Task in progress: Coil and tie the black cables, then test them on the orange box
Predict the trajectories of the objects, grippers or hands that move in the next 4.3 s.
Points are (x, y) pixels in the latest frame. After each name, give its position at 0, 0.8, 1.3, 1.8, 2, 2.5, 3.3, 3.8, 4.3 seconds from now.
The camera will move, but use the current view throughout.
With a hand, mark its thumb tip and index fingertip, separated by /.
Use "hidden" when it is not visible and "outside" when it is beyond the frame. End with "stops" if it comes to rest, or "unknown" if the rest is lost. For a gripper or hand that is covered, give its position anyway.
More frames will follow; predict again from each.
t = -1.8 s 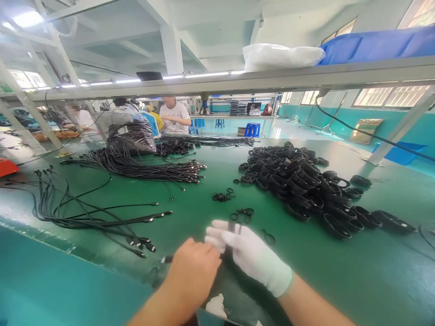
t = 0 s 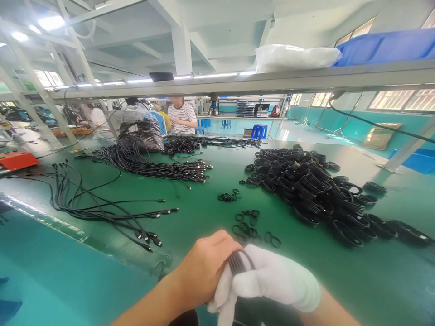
black cable: (238, 264) (232, 239) (227, 239) (258, 213) (271, 208) (250, 216) (248, 232) (251, 229) (233, 238)
black rubber band: hidden hidden hidden hidden (239, 215) (234, 222) (232, 253) (217, 224) (234, 241)
left hand: (232, 259)/(245, 260) (220, 232)/(229, 222) (221, 237)/(223, 233) (220, 207)/(219, 211) (232, 218)/(234, 218) (233, 214)/(232, 221) (216, 254)/(220, 263) (215, 237)/(224, 209) (225, 257)/(238, 226)
right hand: (241, 282)/(223, 313) (224, 255)/(211, 230) (216, 255)/(214, 250) (256, 201)/(248, 204) (263, 196)/(259, 199) (240, 211)/(242, 209) (247, 228)/(235, 228) (254, 219)/(227, 215) (225, 260)/(213, 228)

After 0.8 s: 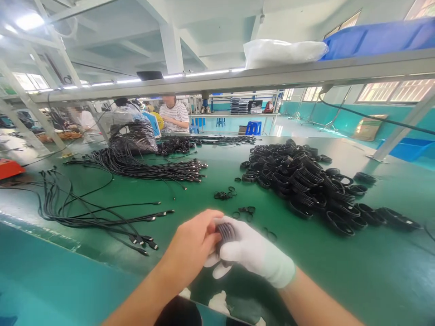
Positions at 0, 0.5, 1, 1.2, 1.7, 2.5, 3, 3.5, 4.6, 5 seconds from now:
black cable: (227, 239) (222, 238) (253, 211) (265, 204) (245, 214) (243, 230) (245, 227) (228, 237) (239, 233) (232, 232)
black rubber band: hidden hidden hidden (235, 213) (229, 220) (227, 253) (212, 224) (230, 240) (223, 231) hidden
left hand: (215, 233)/(224, 221) (217, 237)/(219, 233) (216, 207)/(215, 211) (228, 216)/(230, 217) (229, 212)/(227, 220) (211, 255)/(216, 263) (210, 238)/(218, 208) (221, 257)/(233, 224) (220, 222)/(222, 227) (221, 226)/(237, 219)
right hand: (218, 255)/(205, 231) (211, 257)/(210, 251) (250, 199)/(243, 202) (257, 193)/(253, 197) (235, 209)/(237, 207) (241, 227)/(230, 227) (248, 217)/(222, 214) (220, 260)/(209, 228) (240, 248)/(224, 221) (233, 257)/(218, 243)

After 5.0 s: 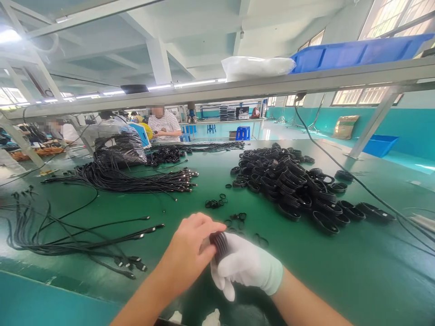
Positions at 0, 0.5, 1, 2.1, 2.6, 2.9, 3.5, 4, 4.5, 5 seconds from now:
black cable: (220, 245) (213, 245) (212, 240) (208, 247) (216, 247) (210, 241) (216, 239) (312, 201) (356, 184) hidden
left hand: (208, 240)/(224, 231) (200, 232)/(210, 230) (207, 227)/(214, 227) (197, 236)/(213, 235) (204, 239)/(213, 227) (201, 238)/(209, 225) (188, 216)/(190, 212) (186, 224)/(188, 221) (193, 229)/(193, 226) (155, 244)/(159, 245)
right hand: (220, 274)/(205, 260) (220, 232)/(205, 238) (216, 245)/(204, 233) (210, 259)/(198, 242) (220, 228)/(199, 252) (218, 235)/(206, 237) (215, 244)/(207, 239) (309, 209)/(308, 193) (344, 184)/(340, 180) (209, 239)/(210, 228)

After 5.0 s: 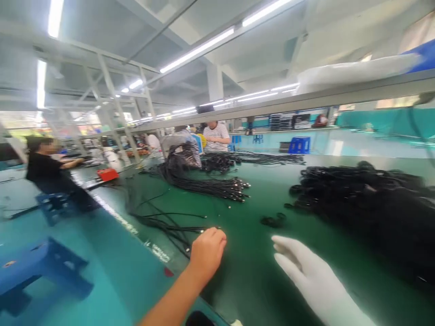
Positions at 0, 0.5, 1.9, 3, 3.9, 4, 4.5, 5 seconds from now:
black cable: hidden (180, 215) (343, 257) (322, 295) (307, 285) (310, 272) (299, 293) (309, 259)
left hand: (221, 238)/(223, 240) (190, 212)/(189, 210) (301, 282)/(294, 288) (297, 252)/(291, 256) (275, 250)/(278, 263) (268, 252)/(272, 264) (287, 293)/(280, 286) (266, 249)/(270, 262)

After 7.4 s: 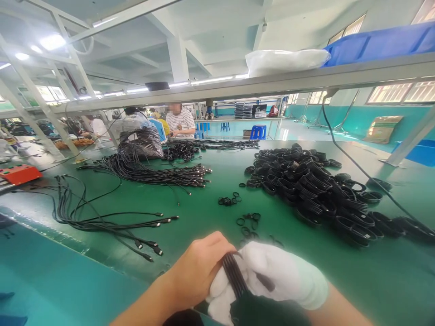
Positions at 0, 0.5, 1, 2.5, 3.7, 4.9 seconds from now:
black cable: (235, 274) (226, 252) (232, 243) (230, 247) (255, 213) (233, 241)
black rubber band: hidden hidden hidden hidden (239, 214) (233, 246)
left hand: (225, 257)/(235, 264) (219, 236)/(225, 252) (221, 241)/(230, 230) (220, 233)/(230, 230) (235, 212)/(235, 219) (224, 257)/(236, 227)
right hand: (245, 246)/(233, 301) (228, 265)/(207, 243) (224, 258)/(211, 251) (221, 256)/(209, 253) (244, 209)/(246, 204) (229, 262)/(217, 238)

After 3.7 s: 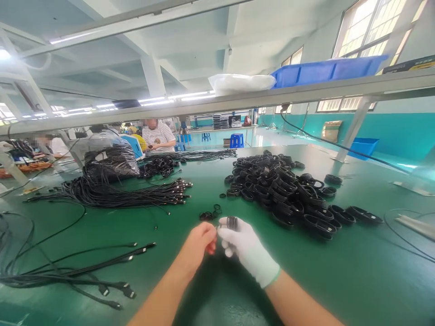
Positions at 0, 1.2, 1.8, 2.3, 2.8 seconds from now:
black cable: (232, 230) (210, 268) (214, 257) (223, 255) (215, 258)
black rubber band: (217, 233) (211, 274) (198, 259) (208, 256) hidden
left hand: (213, 231)/(214, 239) (201, 290)/(213, 249) (199, 250)/(202, 268) (202, 254)/(205, 263) (200, 249)/(218, 240)
right hand: (220, 228)/(223, 221) (205, 296)/(194, 266) (211, 277)/(199, 253) (223, 278)/(209, 247) (215, 276)/(207, 270)

